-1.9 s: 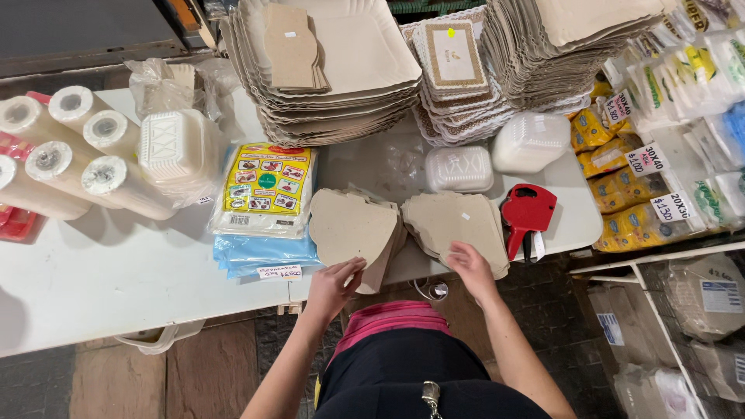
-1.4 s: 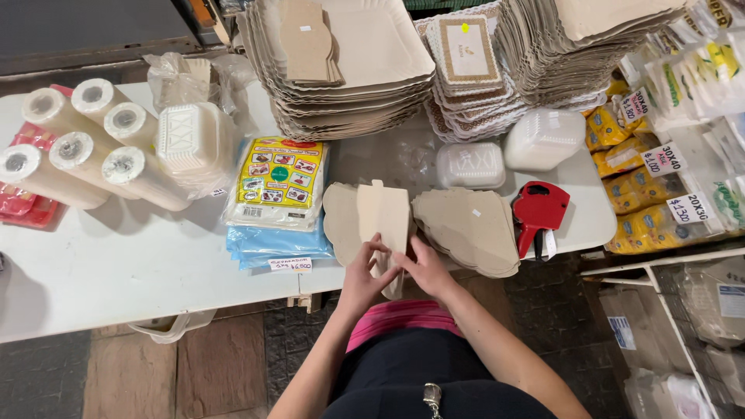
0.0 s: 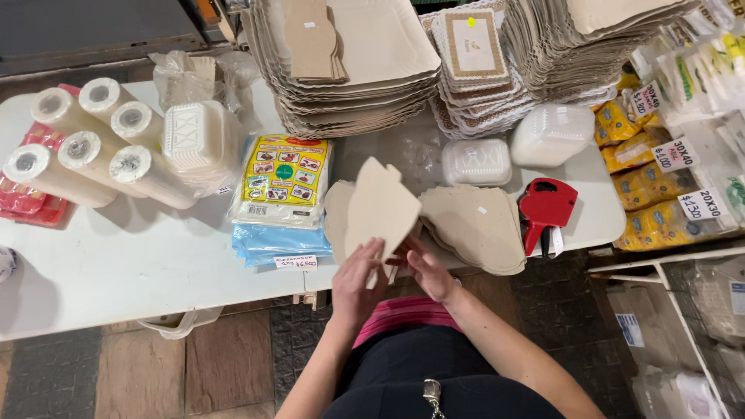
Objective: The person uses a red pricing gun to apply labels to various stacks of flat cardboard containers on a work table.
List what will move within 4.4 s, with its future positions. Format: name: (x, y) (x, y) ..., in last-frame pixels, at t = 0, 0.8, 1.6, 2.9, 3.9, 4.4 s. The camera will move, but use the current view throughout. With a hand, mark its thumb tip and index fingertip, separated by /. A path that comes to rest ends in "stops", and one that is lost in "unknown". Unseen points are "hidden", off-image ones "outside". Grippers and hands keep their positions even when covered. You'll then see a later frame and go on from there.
red pricing gun: (547, 206) (551, 202) (596, 213) (477, 257) (564, 211) (561, 201)
flat scalloped cardboard container: (380, 213) (451, 235) (418, 212) (446, 210) (407, 229) (433, 220)
left hand: (382, 266)/(386, 267) (419, 247)/(406, 238) (383, 231)/(375, 223) (422, 228)/(411, 215) (359, 263)/(349, 256) (383, 250)/(374, 245)
right hand: (399, 245)/(392, 220) (531, 214)/(547, 211) (568, 261)/(569, 241) (456, 298)/(475, 277) (540, 234)/(573, 238) (534, 214)/(573, 214)

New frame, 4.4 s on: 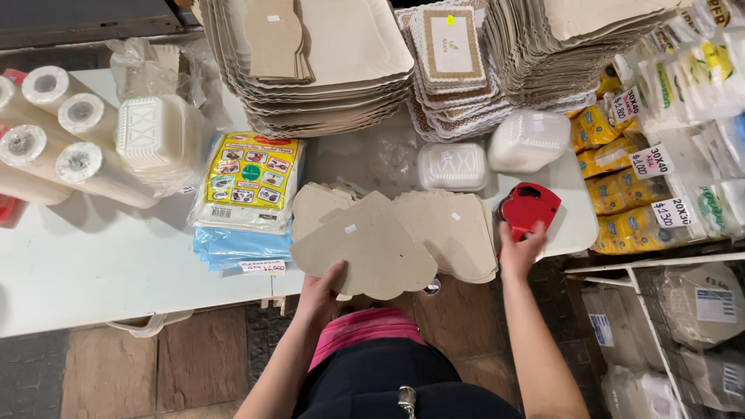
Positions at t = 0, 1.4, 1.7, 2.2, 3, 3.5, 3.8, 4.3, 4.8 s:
red pricing gun: (529, 211) (526, 214) (526, 214) (526, 214) (527, 212) (543, 269) (448, 259) (422, 267) (484, 276)
flat scalloped cardboard container: (367, 248) (442, 247) stops
flat scalloped cardboard container: (318, 208) (318, 208) (354, 239) (394, 250) (371, 247) (388, 236) (386, 227) (391, 225) (384, 226)
left hand: (343, 258)/(337, 251) (356, 273)/(363, 264) (390, 293)/(391, 273) (365, 248)/(365, 246) (351, 262)/(340, 254) (366, 247)/(359, 235) (382, 245)/(379, 231) (384, 250)/(386, 237) (368, 240)/(367, 224)
right hand: (502, 222)/(541, 224) (391, 251)/(380, 251) (403, 248)/(405, 245) (447, 256)/(446, 247) (501, 236)/(533, 241) (515, 303)/(504, 298) (436, 297)/(431, 304) (420, 307)/(422, 280) (479, 317)/(471, 314)

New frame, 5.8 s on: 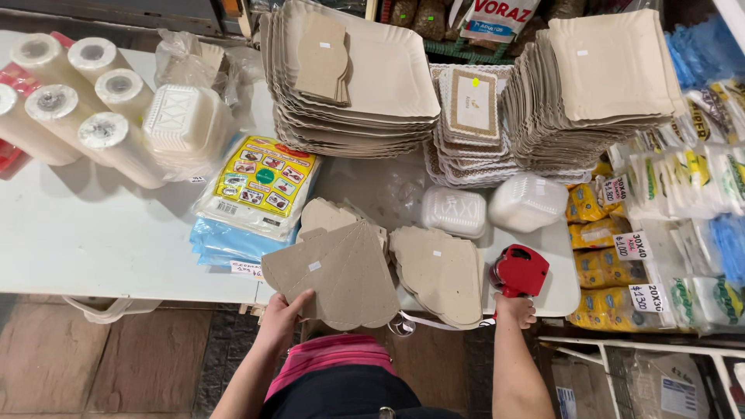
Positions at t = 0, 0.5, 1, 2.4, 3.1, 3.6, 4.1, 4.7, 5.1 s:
flat scalloped cardboard container: (334, 275) (355, 277) (441, 277) (475, 280) stops
flat scalloped cardboard container: (325, 218) (325, 218) (325, 218) (352, 261) (344, 262) (330, 259) (393, 237) (409, 274) (399, 275)
left hand: (310, 290)/(313, 289) (334, 286)/(319, 300) (342, 298)/(340, 271) (351, 320)/(346, 298) (343, 297)/(341, 292) (290, 280)/(292, 284) (416, 299)/(401, 248) (387, 272)/(384, 272) (374, 274)/(370, 275)
right hand: (494, 294)/(525, 305) (501, 284)/(524, 288) (469, 304)/(477, 296) (354, 289)/(361, 292) (359, 286)/(371, 303) (360, 296)/(386, 267) (415, 285)/(419, 272) (488, 293)/(503, 288) (486, 291)/(518, 294)

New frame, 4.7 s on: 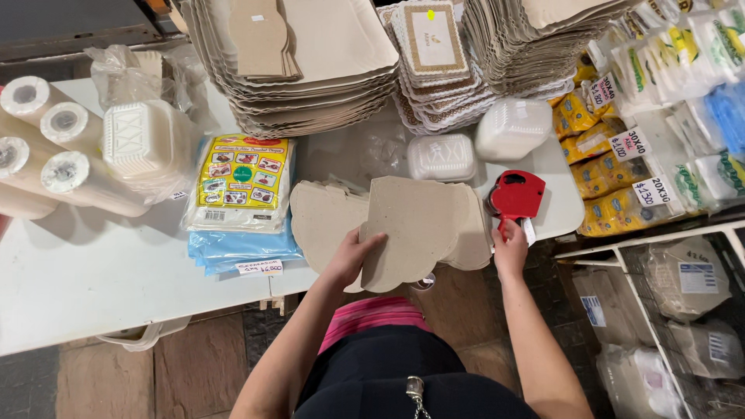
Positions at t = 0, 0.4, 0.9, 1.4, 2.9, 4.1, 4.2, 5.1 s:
red pricing gun: (516, 197) (516, 197) (544, 225) (447, 250) (525, 211) (514, 203) stops
flat scalloped cardboard container: (409, 230) (399, 232) (397, 226) (408, 230) (390, 243) (454, 215) (451, 217) (470, 207)
flat scalloped cardboard container: (325, 222) (325, 222) (325, 222) (325, 222) (325, 222) (325, 222) (325, 222) (382, 208)
left hand: (388, 234)/(385, 234) (375, 240)/(372, 242) (374, 232)/(372, 231) (395, 236)/(393, 225) (356, 255)/(354, 246) (367, 291)/(358, 248) (364, 293)/(361, 250) (410, 276)/(404, 231)
right hand: (493, 229)/(507, 220) (492, 227)/(524, 222) (522, 275)/(526, 253) (430, 292)/(448, 274) (510, 240)/(539, 237) (490, 233)/(508, 229) (483, 236)/(504, 232) (413, 235)/(414, 224)

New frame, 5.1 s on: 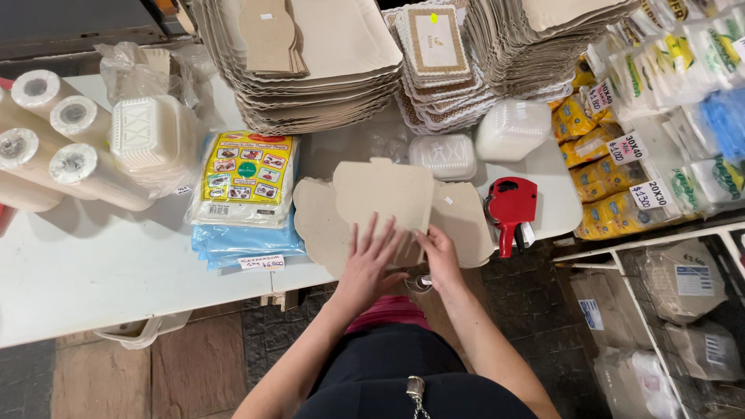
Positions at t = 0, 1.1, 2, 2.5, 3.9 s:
red pricing gun: (511, 204) (513, 202) (481, 252) (442, 245) (522, 204)
flat scalloped cardboard container: (383, 204) (392, 211) (403, 204) (394, 215) (377, 217)
left hand: (409, 275)/(404, 230) (370, 236)/(360, 228) (403, 224)/(392, 224) (408, 238)/(400, 227) (358, 235)/(348, 242)
right hand: (413, 235)/(414, 225) (491, 228)/(522, 229) (444, 289)/(443, 280) (399, 282)/(420, 267) (499, 227)/(527, 230)

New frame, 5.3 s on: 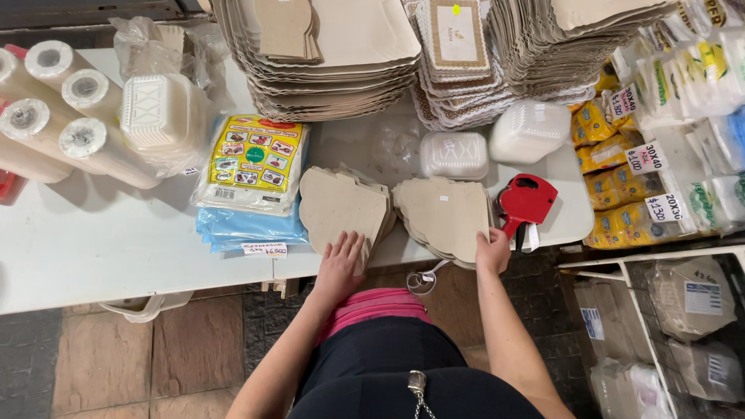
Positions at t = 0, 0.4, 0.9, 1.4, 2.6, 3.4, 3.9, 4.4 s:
red pricing gun: (526, 201) (526, 201) (526, 201) (526, 201) (526, 201) (528, 202) (503, 256) (447, 246)
flat scalloped cardboard container: (342, 211) (342, 211) (353, 217) (349, 220) (423, 236) (397, 237) (395, 223) (391, 216)
left hand: (364, 279)/(364, 235) (351, 268)/(348, 261) (373, 259)/(359, 258) (369, 261)/(351, 264) (399, 242)/(388, 232) (378, 239)/(357, 233) (372, 229)/(366, 223) (382, 230)/(380, 231)
right hand: (477, 232)/(489, 229) (447, 229)/(458, 217) (366, 241)/(366, 219) (357, 249)/(367, 230) (474, 240)/(474, 224) (508, 230)/(523, 232) (492, 314)/(476, 293) (442, 293)/(433, 287)

